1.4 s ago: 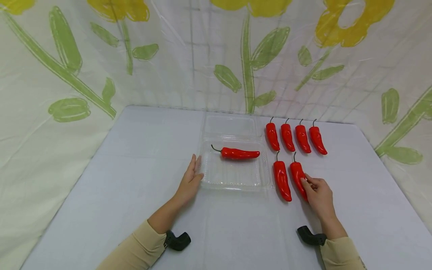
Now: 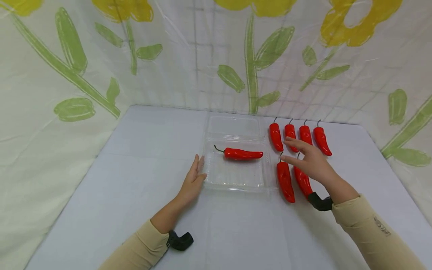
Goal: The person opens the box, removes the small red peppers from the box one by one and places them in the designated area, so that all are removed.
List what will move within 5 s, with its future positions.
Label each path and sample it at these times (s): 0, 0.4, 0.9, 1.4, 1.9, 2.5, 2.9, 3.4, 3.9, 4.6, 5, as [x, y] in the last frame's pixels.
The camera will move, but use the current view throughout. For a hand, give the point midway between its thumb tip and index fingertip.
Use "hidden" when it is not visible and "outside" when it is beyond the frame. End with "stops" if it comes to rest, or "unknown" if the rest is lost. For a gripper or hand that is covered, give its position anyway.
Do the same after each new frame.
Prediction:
small red pepper: [242, 154] [242, 154] [242, 154] [242, 154] [242, 154] [241, 158] [240, 159] [235, 164] [234, 157] [238, 150] [244, 154]
right hand: [280, 150] [267, 145] [251, 148] [240, 150] [235, 150] [233, 157] [232, 159] [225, 161] [227, 154] [234, 146] [240, 150]

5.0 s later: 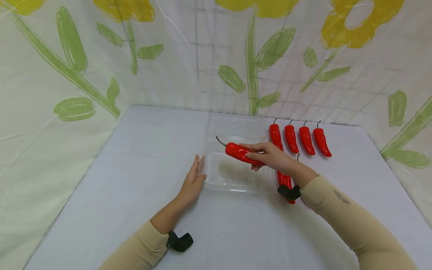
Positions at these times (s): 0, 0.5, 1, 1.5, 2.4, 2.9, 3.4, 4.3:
small red pepper: [244, 154] [251, 155] [264, 156] [281, 162] [316, 170] [327, 176] [324, 179] [320, 183]
right hand: [240, 151] [248, 152] [262, 151] [281, 158] [318, 165] [328, 171] unknown

